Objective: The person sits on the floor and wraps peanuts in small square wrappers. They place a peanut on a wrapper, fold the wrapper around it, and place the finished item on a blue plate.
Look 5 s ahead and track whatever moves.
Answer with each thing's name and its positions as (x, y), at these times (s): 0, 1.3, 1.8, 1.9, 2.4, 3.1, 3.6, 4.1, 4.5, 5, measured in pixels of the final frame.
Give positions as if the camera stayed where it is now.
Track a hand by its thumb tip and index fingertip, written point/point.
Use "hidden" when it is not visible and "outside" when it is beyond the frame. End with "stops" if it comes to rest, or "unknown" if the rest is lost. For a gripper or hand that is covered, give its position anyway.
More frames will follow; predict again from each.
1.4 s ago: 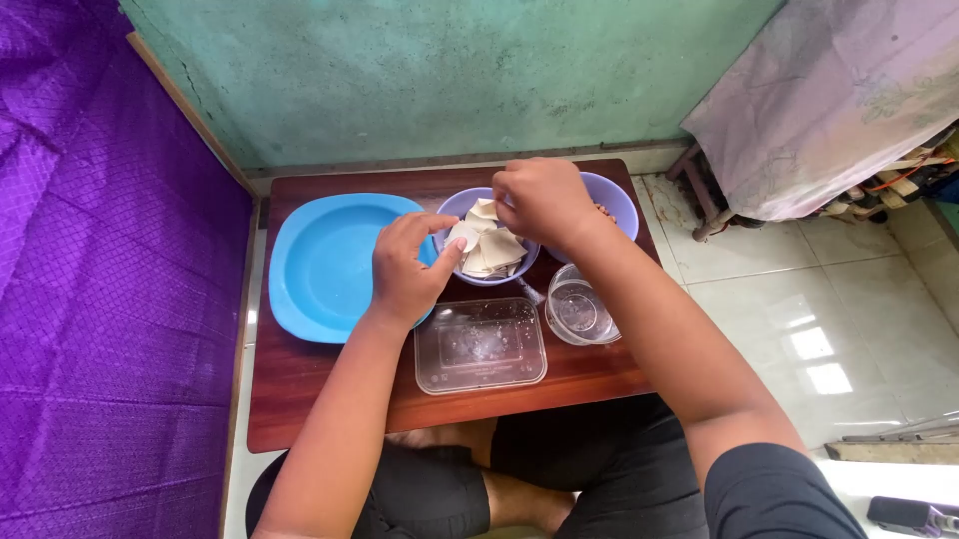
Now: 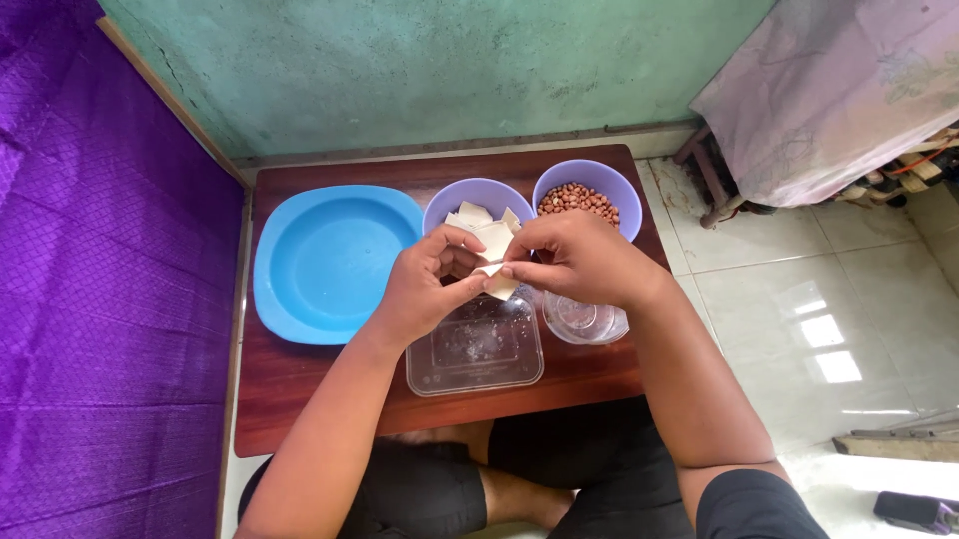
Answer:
small square cream wrapper: (496, 279) (527, 344) (532, 349) (529, 348) (530, 347) (531, 354) (528, 347) (529, 347) (532, 340) (532, 337)
left hand: (489, 285)/(479, 252) (513, 340)/(512, 343) (516, 341)/(520, 346) (512, 337)/(516, 346) (511, 331)/(518, 344) (518, 333)/(525, 350) (513, 337)/(516, 349) (513, 337)/(514, 351) (509, 338)/(508, 334) (487, 344)/(514, 332)
right hand: (515, 269)/(515, 272) (534, 346)/(542, 297) (544, 366)/(539, 293) (544, 366)/(540, 295) (546, 358)/(543, 297) (548, 360)/(545, 297) (543, 352)/(543, 299) (547, 348)/(544, 298) (546, 345)/(546, 299) (561, 344)/(557, 315)

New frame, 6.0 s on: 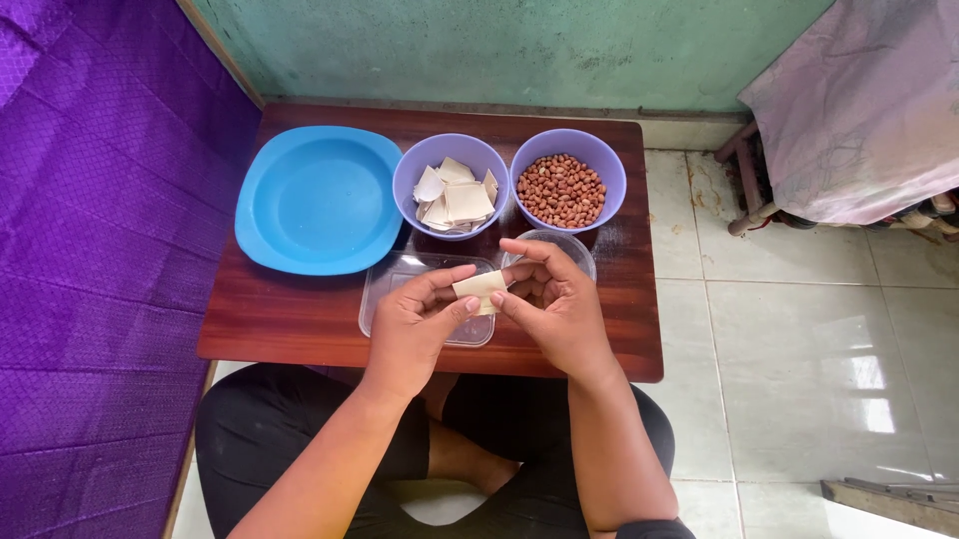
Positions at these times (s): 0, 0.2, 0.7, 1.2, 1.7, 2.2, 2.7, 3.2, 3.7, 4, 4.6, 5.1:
left hand: (477, 303)/(468, 268) (474, 303)/(465, 268) (478, 301)/(470, 277) (481, 306)/(474, 287) (474, 296)/(475, 289) (480, 298)/(478, 292) (487, 311)/(475, 294) (472, 301)/(460, 269) (468, 299)/(459, 275) (498, 330)/(468, 285) (488, 308)/(492, 302) (477, 304)/(489, 311)
right hand: (491, 297)/(506, 238) (491, 298)/(504, 240) (489, 301)/(502, 239) (490, 302)/(490, 279) (484, 304)/(487, 281) (482, 306)/(484, 301) (498, 285)/(493, 289) (500, 288)/(493, 304) (503, 276)/(494, 287) (500, 282)/(493, 293) (504, 279)/(495, 290) (508, 282)/(500, 294)

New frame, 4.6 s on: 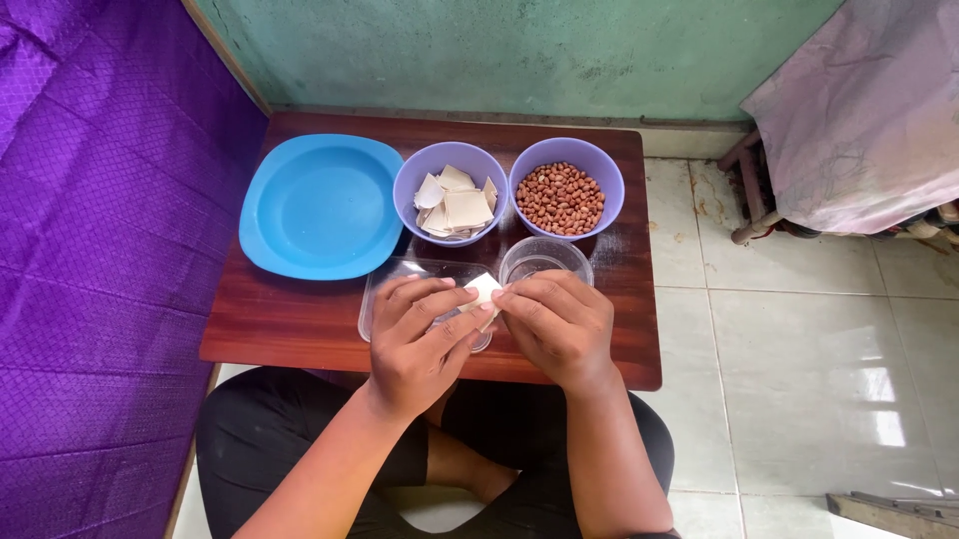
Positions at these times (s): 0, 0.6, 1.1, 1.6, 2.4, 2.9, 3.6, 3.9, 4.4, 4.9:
left hand: (488, 317)/(492, 312) (477, 314)/(489, 321) (470, 316)/(482, 328) (494, 340)/(447, 249) (493, 327)/(467, 275) (478, 306)/(471, 271) (467, 301)/(451, 276) (469, 303)/(456, 276) (483, 304)/(479, 302) (471, 297)/(467, 300)
right hand: (504, 289)/(495, 299) (509, 292)/(500, 304) (514, 292)/(502, 304) (522, 288)/(516, 308) (512, 288)/(504, 297) (511, 291)/(502, 301) (504, 298)/(517, 258) (503, 297)/(521, 267) (492, 309)/(509, 270) (484, 322)/(499, 269)

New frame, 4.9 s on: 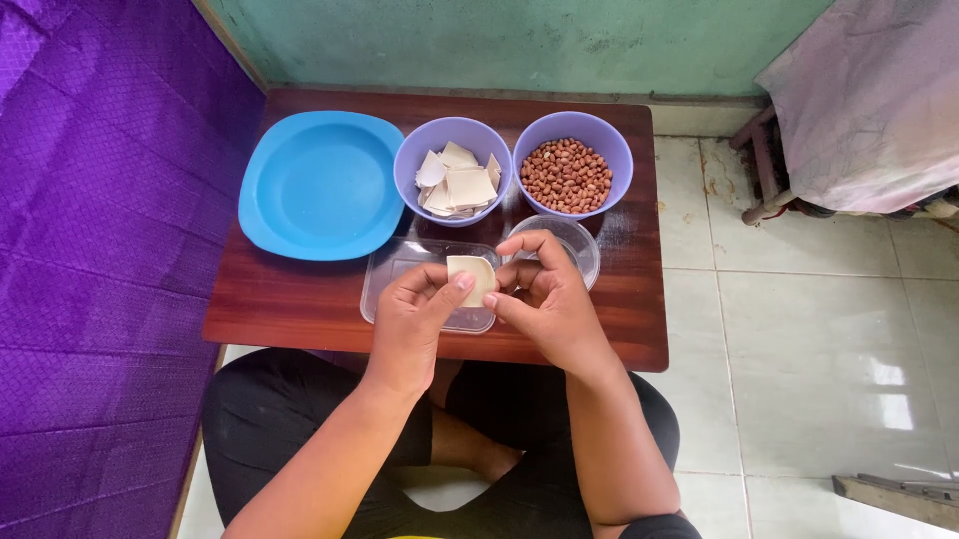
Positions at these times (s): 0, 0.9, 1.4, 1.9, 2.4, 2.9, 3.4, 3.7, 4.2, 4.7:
small square cream wrapper: (472, 280) (485, 298) (486, 297) (486, 291) (491, 279) (499, 286) (492, 291) (474, 282) (474, 282) (481, 287)
left hand: (471, 277)/(467, 281) (488, 294)/(486, 293) (488, 296)/(489, 293) (489, 297)/(485, 287) (458, 272)/(491, 267) (478, 289)/(476, 282) (485, 293)/(478, 278) (461, 283)/(457, 276) (467, 284)/(461, 267) (469, 286)/(462, 267)
right hand: (485, 303)/(500, 248) (502, 289)/(505, 252) (504, 285)/(499, 291) (507, 283)/(501, 281) (507, 284)/(504, 274) (493, 301)/(506, 271) (486, 297)/(503, 247) (486, 295)/(500, 235) (491, 290)/(495, 238) (489, 286)/(487, 272)

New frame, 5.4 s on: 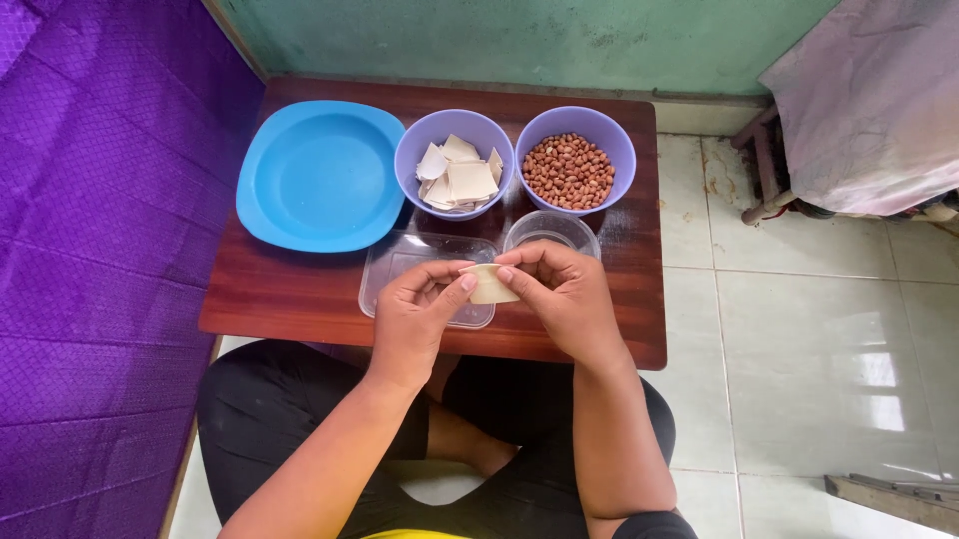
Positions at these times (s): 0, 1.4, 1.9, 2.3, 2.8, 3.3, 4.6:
small square cream wrapper: (490, 283) (483, 279) (467, 277) (478, 291) (486, 284) (488, 290) (479, 287)
left hand: (475, 279)/(470, 262) (484, 293)/(480, 278) (464, 275)/(462, 266) (486, 291)/(477, 267) (485, 295)/(472, 253) (476, 285)/(471, 271) (469, 283)/(463, 274)
right hand: (498, 273)/(495, 259) (497, 279)/(499, 265) (490, 296)/(490, 297) (493, 285)/(490, 274) (503, 273)/(500, 264) (499, 275)/(497, 265) (488, 296)/(486, 293)

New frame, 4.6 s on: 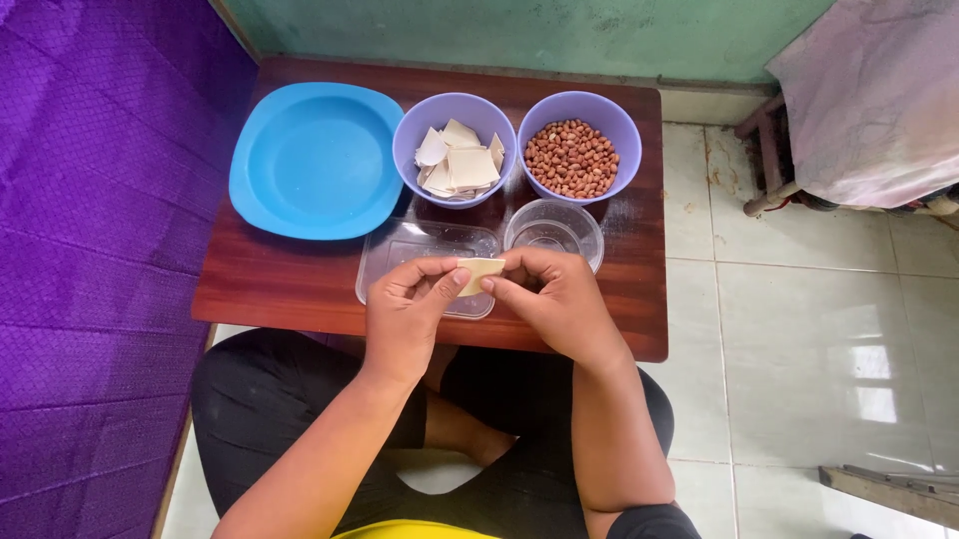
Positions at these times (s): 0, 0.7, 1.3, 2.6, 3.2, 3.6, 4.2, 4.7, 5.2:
small square cream wrapper: (478, 275) (474, 271) (434, 276) (434, 261) stops
left hand: (468, 272)/(462, 262) (465, 283)/(464, 264) (426, 278)/(432, 253) (425, 279)/(421, 270) (433, 278)/(417, 260) (424, 275)/(417, 259) (420, 273)/(418, 266) (421, 274)/(419, 264) (404, 276)/(419, 274)
right hand: (487, 285)/(485, 282) (482, 288)/(479, 265) (464, 276)/(444, 270) (439, 282)/(453, 259) (446, 279)/(462, 257) (444, 280)/(461, 258) (446, 286)/(448, 274) (444, 296)/(443, 287) (453, 287)/(457, 274)

